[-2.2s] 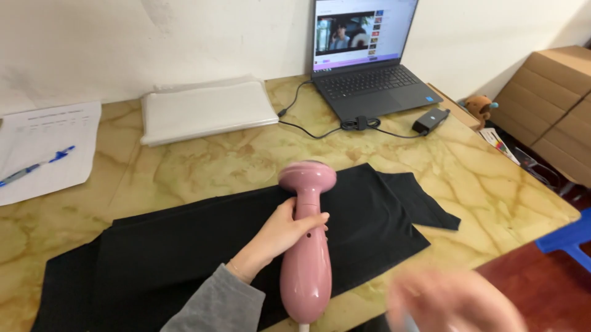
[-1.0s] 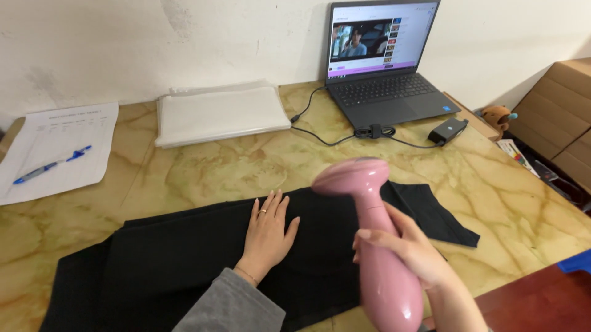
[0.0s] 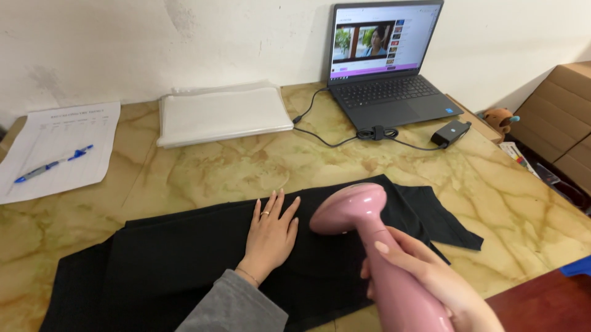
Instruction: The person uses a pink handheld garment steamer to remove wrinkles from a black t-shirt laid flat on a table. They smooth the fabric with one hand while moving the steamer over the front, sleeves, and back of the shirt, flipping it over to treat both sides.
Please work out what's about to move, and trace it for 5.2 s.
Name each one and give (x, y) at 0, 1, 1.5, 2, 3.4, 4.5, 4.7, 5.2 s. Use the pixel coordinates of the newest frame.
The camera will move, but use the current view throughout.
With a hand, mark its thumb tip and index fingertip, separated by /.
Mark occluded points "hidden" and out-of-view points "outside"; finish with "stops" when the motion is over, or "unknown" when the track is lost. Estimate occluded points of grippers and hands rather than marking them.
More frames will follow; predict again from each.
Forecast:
pink handheld garment steamer: (389, 266) (368, 251) (386, 279) (375, 262) (385, 271) (385, 257) stops
left hand: (296, 219)/(298, 198) (296, 220)/(300, 200) (296, 220)/(300, 200) (297, 220)/(297, 198) (297, 221)/(298, 199) (311, 231)/(304, 201) stops
right hand: (377, 241)/(362, 234) (355, 218)/(345, 218) (367, 260)/(356, 236) (368, 228)/(352, 225) (373, 244)/(357, 228) (376, 228)/(363, 223) (379, 234)/(365, 222) (379, 226)/(365, 226)

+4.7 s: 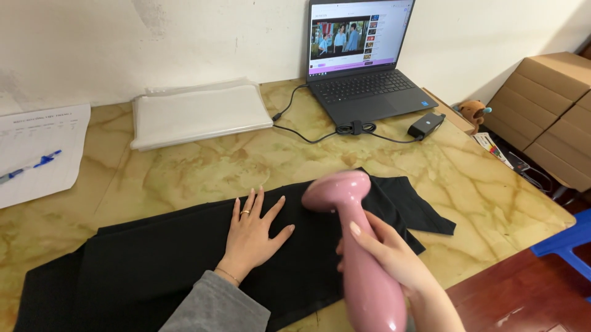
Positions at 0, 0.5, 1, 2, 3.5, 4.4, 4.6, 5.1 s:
pink handheld garment steamer: (363, 252) (364, 249) (367, 245) (368, 253) (325, 255) (318, 257) (318, 256) (279, 292)
left hand: (292, 226)/(283, 197) (292, 226)/(284, 197) (292, 226)/(283, 197) (294, 226)/(283, 198) (258, 202)/(262, 190) (307, 232)/(299, 231) (327, 232)/(316, 225) (292, 273)/(280, 259)
right hand: (354, 225)/(343, 215) (353, 218)/(342, 218) (357, 211)/(346, 216) (347, 222)/(353, 210) (311, 232)/(300, 223) (325, 173)/(320, 168) (320, 193)/(309, 182) (297, 198)/(296, 182)

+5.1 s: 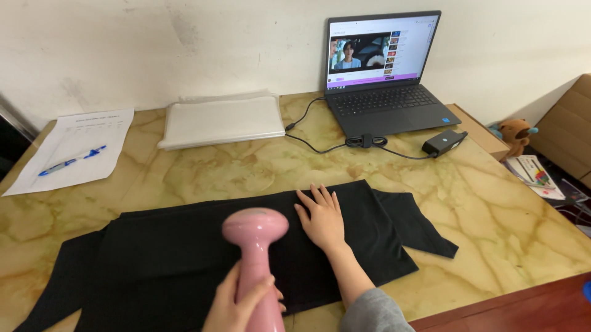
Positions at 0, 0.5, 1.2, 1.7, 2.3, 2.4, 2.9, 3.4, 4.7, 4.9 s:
pink handheld garment steamer: (259, 291) (251, 276) (241, 279) (216, 289) (196, 308) (195, 303) (206, 277) (200, 285) (191, 306) (191, 308)
left hand: (272, 275)/(266, 261) (262, 259)/(262, 251) (252, 262)/(253, 260) (225, 273)/(230, 274) (216, 283)/(219, 273) (211, 289)/(214, 277) (213, 260)/(219, 256) (212, 270)/(218, 270) (203, 294)/(209, 290) (206, 299)/(212, 297)

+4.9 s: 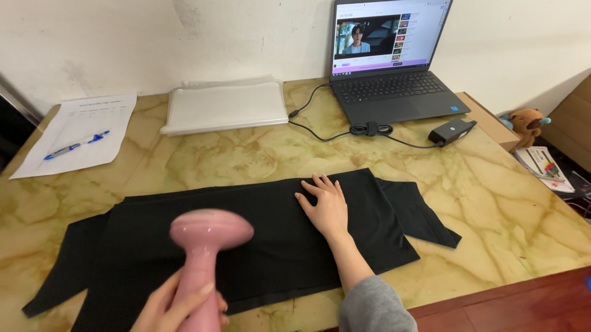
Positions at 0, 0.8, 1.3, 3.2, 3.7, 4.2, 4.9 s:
pink handheld garment steamer: (197, 293) (201, 292) (212, 275) hidden (237, 254) (211, 285) (184, 329)
left hand: (211, 285)/(217, 283) (216, 283)/(220, 283) (223, 264)/(226, 256) unknown

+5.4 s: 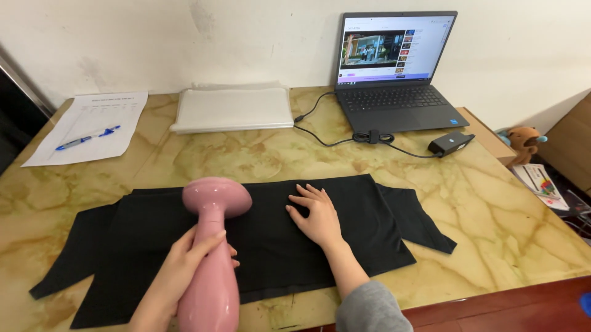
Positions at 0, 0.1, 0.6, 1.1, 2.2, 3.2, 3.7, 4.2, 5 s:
pink handheld garment steamer: (211, 254) (208, 257) (167, 295) (168, 264) (154, 286) (149, 293) (117, 259) outside (262, 295)
left hand: (222, 234)/(225, 235) (220, 239)/(222, 237) (180, 289)/(185, 286) (177, 243)/(183, 242) (164, 275)/(172, 276) (162, 275)/(169, 272) (140, 226)/(141, 219) outside (289, 279)/(288, 278)
right hand: (288, 207)/(289, 196) (289, 206)/(290, 196) (292, 206)/(290, 197) (293, 204)/(291, 197) (292, 205)/(290, 198) (293, 203)/(290, 198) (294, 204)/(292, 198) (292, 203)/(289, 199) (366, 232)/(364, 216)

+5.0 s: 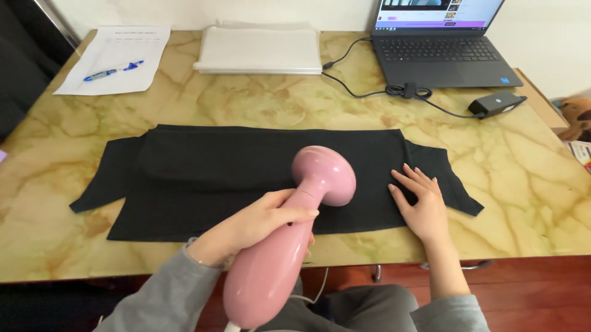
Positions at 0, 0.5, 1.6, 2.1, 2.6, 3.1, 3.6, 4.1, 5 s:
pink handheld garment steamer: (288, 231) (194, 266) (115, 255) (207, 229) (294, 205) (417, 231) (556, 225) (552, 197) (556, 196)
black t-shirt: (268, 179) (268, 179) (268, 179) (268, 179) (268, 179) (268, 179) (268, 179) (271, 183) (258, 187)
left hand: (317, 218)/(314, 219) (208, 263)/(227, 261) (119, 230)/(136, 242) unknown
right hand: (392, 189)/(392, 173) (393, 189)/(393, 174) (395, 190)/(395, 176) (392, 191)/(392, 178) (405, 183)/(402, 180) (425, 206)/(419, 191) (542, 190)/(543, 183) (545, 157)/(543, 160) (399, 175)/(425, 150)

